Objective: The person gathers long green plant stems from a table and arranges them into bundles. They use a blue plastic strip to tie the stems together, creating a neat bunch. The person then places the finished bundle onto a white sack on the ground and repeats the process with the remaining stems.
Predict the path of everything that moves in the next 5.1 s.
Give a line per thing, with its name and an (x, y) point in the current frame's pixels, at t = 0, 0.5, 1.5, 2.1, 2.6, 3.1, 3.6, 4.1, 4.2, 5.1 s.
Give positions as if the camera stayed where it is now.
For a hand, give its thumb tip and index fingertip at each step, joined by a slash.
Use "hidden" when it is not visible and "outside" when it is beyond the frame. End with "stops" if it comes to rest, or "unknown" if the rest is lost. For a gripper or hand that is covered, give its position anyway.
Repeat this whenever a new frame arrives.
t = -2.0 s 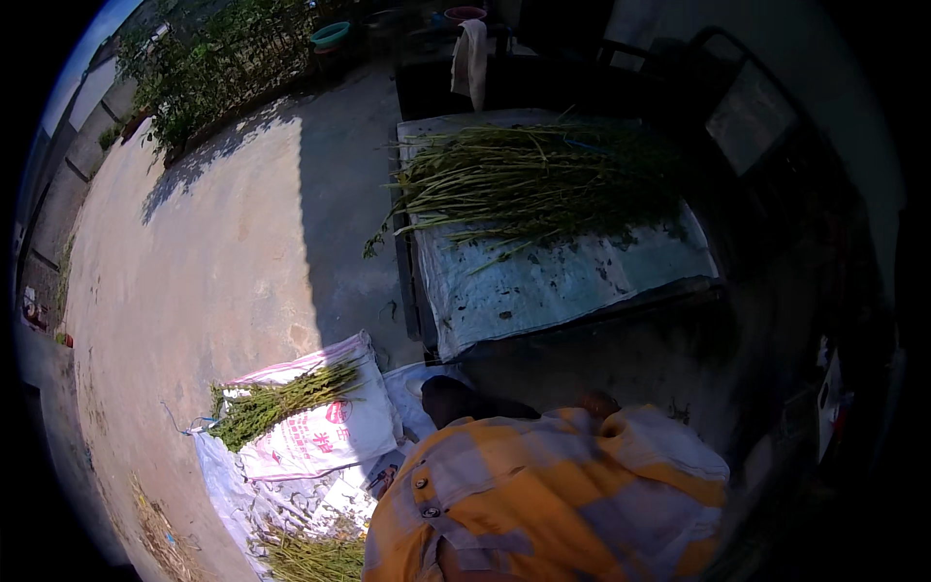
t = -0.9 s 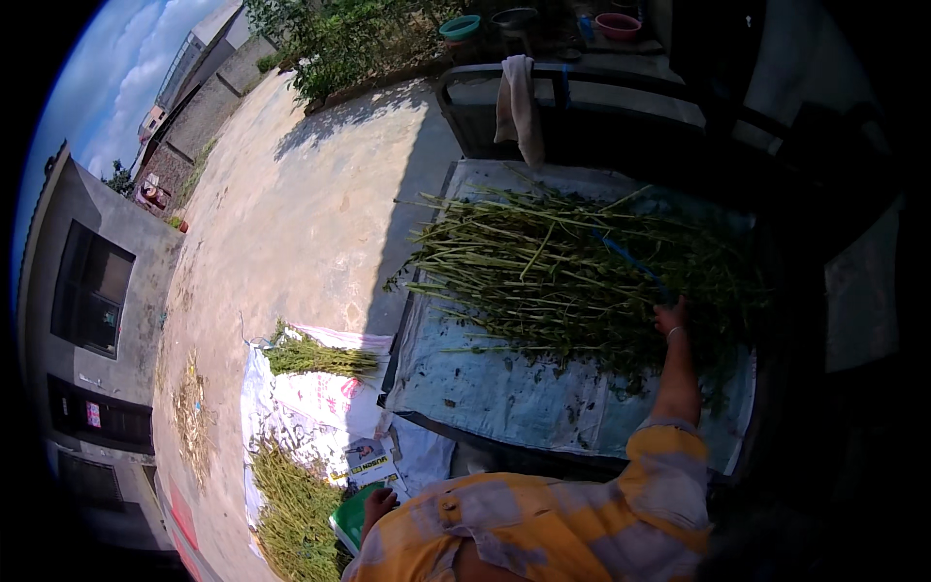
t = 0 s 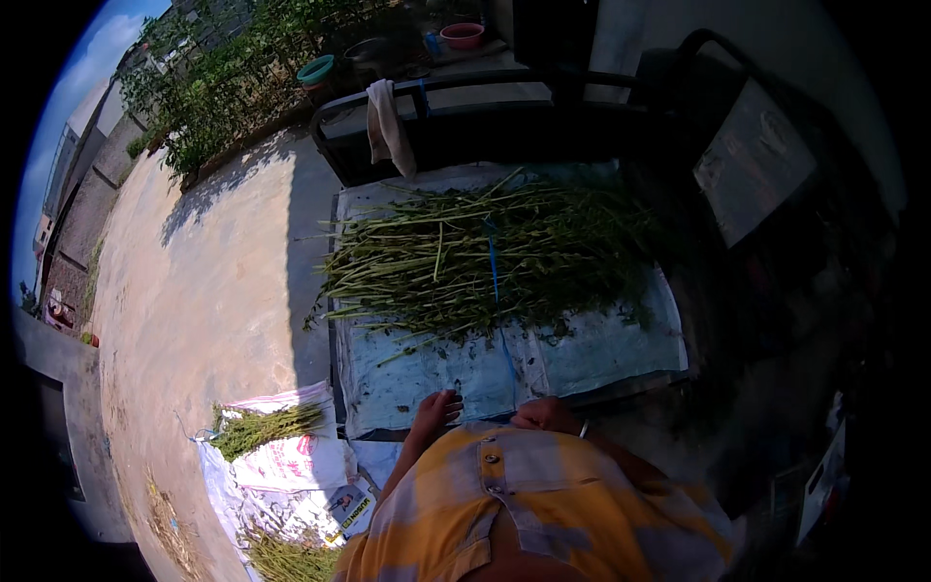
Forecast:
blue plastic strip: (496, 295) (480, 326) (520, 363) (490, 344) (497, 363) (511, 362) (523, 372) (463, 343) (442, 362) (410, 380)
left hand: (445, 393)/(453, 395) (467, 335)/(478, 342) (518, 297)/(527, 315) (408, 326)/(401, 333) (387, 372)/(381, 381) (416, 397)/(414, 408) (481, 423)/(460, 398) (486, 389)/(486, 396) (460, 402)/(468, 409) (435, 405)/(447, 402)
right hand: (518, 416)/(532, 418) (573, 406)/(575, 403) (486, 325)/(474, 338) (552, 331)/(551, 353) (567, 352)/(571, 360) (575, 322)/(582, 331) (555, 360)/(549, 361) (515, 323)/(512, 329) (521, 310)/(519, 325) (518, 257)/(517, 277)

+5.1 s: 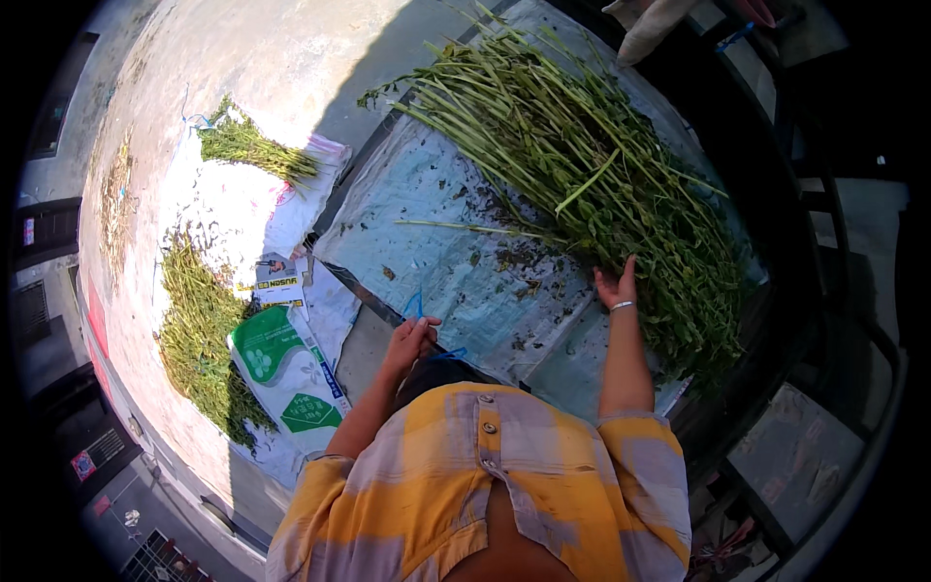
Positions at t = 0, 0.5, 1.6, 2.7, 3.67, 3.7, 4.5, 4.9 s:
blue plastic strip: (423, 320) (460, 299) (400, 461) (249, 474) (241, 393) (240, 389) (237, 367) (238, 375)
left hand: (424, 320)/(438, 324) (461, 336)/(465, 339) (320, 490)/(329, 499) (315, 550)/(312, 548) (244, 460)/(249, 459) (242, 454)/(247, 453) (232, 383)/(236, 381) (233, 387)/(238, 386)
right hand: (633, 254)/(610, 259) (499, 334)/(489, 324) (621, 348)/(603, 356) (184, 356)/(184, 362) (246, 310)/(249, 305) (245, 310)/(248, 306) (211, 355)/(207, 352) (218, 362)/(219, 359)

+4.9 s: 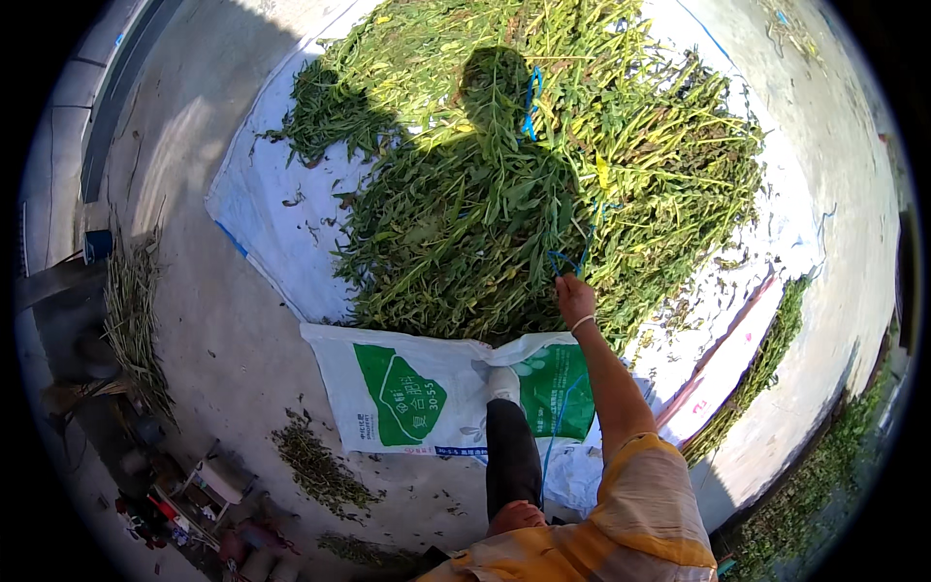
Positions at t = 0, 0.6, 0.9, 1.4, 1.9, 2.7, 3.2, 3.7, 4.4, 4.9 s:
blue plastic strip: (547, 463) (501, 571) outside outside outside outside outside outside outside outside
blue plastic strip: (585, 252) outside outside outside outside outside outside outside outside outside
left hand: (543, 516)/(539, 512) (467, 544)/(480, 548) outside outside unknown
right hand: (561, 277)/(565, 284) (597, 560)/(588, 552) outside outside outside outside outside outside outside outside

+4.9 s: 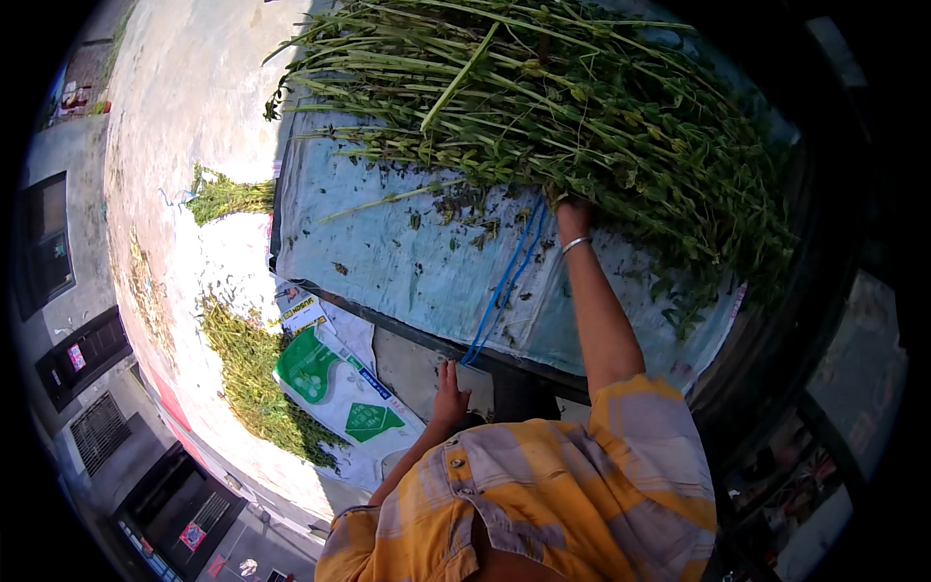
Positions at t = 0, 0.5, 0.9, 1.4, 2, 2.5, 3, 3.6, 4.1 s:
long green stem: hidden hidden hidden hidden (528, 170) (473, 270) (477, 298) (491, 299) (491, 299)
left hand: (468, 389)/(452, 359) (465, 393)/(460, 378) (453, 384)/(449, 374) (435, 322)/(436, 319) (423, 312)/(427, 312) (397, 280)/(429, 263) (427, 273)/(438, 282) (428, 289)/(436, 293) (385, 185)/(406, 181)
right hand: (558, 184)/(565, 172) (560, 192)/(562, 178) (576, 232)/(578, 219) (623, 247)/(625, 240) (548, 167)/(550, 151) (533, 329)/(537, 324) (529, 331)/(532, 327) (549, 241)/(557, 210) (559, 189)/(555, 160)

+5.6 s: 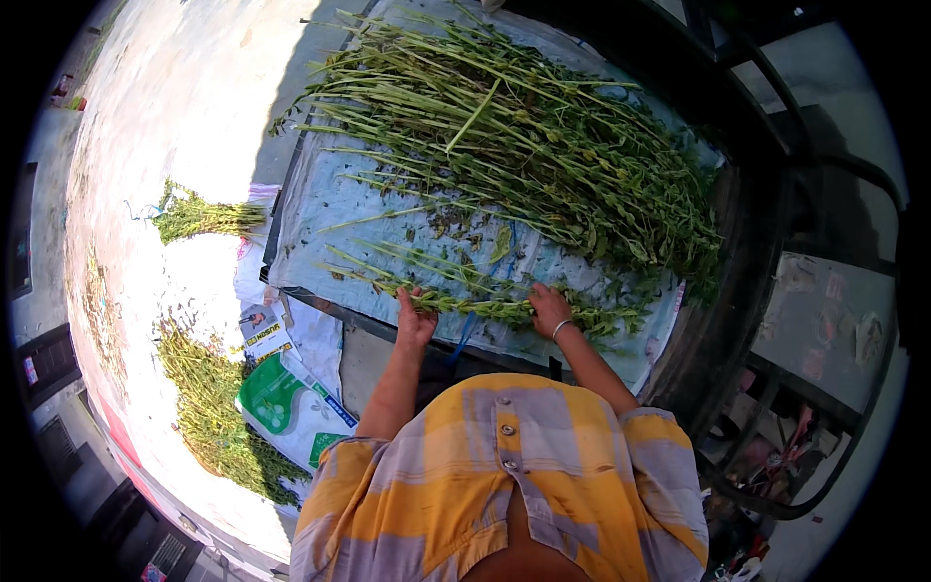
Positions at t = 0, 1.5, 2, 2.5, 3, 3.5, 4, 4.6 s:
handful of green stems: hidden (518, 215) (478, 207) (491, 212) (476, 210) (464, 199) (464, 213) (475, 266)
left hand: (397, 287)/(419, 286) (443, 318)/(448, 277) (444, 226)/(432, 221) (420, 199)/(427, 205) (421, 202)/(423, 212) (410, 187)/(422, 193) (428, 193)/(419, 179) (411, 244)/(415, 234)
right hand: (538, 313)/(531, 300) (532, 292)/(540, 254) (505, 234)/(509, 198) (539, 253)/(534, 240) (521, 235)/(529, 198) (501, 219)/(499, 198) (508, 244)/(502, 215) (526, 296)/(526, 270)

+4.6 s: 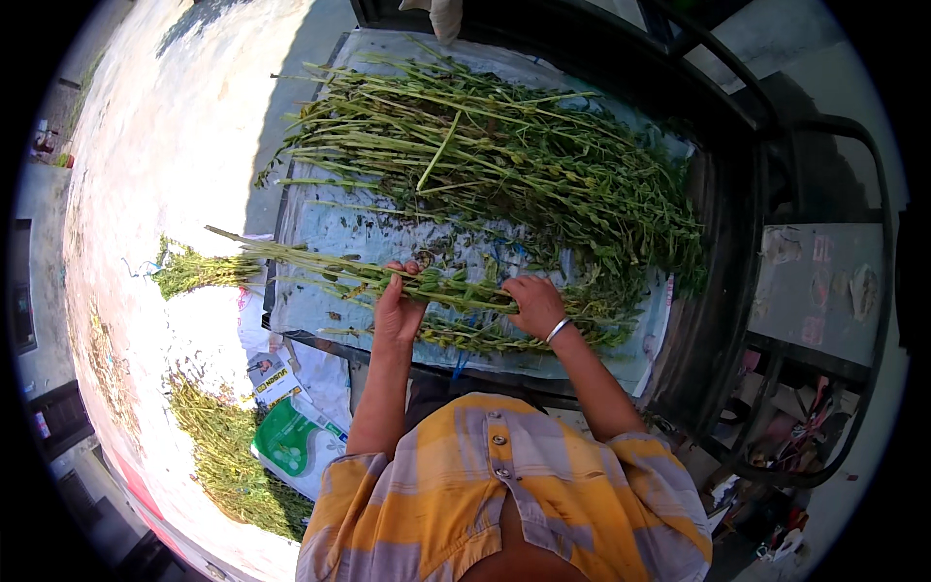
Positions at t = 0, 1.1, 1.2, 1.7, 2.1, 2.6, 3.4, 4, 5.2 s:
handful of green stems: (458, 292) (468, 323) stops
long green stem: hidden (464, 225) (463, 226) (450, 209) (481, 332) (477, 335) (473, 337) (473, 337) hidden
leafy green stem: hidden hidden hidden hidden hidden (519, 214) (516, 175) (514, 220) (524, 274)
left hand: (395, 279)/(398, 269) (410, 322)/(399, 320) (403, 316)/(397, 314) (383, 275)/(392, 273) (422, 307)/(432, 306) (427, 328)/(426, 327) (412, 319)/(415, 323) (466, 253)/(439, 226) (431, 277)/(444, 287)
right hand: (513, 313)/(509, 289) (492, 247)/(495, 233) (491, 237)/(492, 225) (480, 212)/(475, 204) (528, 346)/(523, 339) (534, 343)/(529, 327) (534, 189)/(535, 161) (549, 235)/(542, 208) (553, 314)/(558, 294)

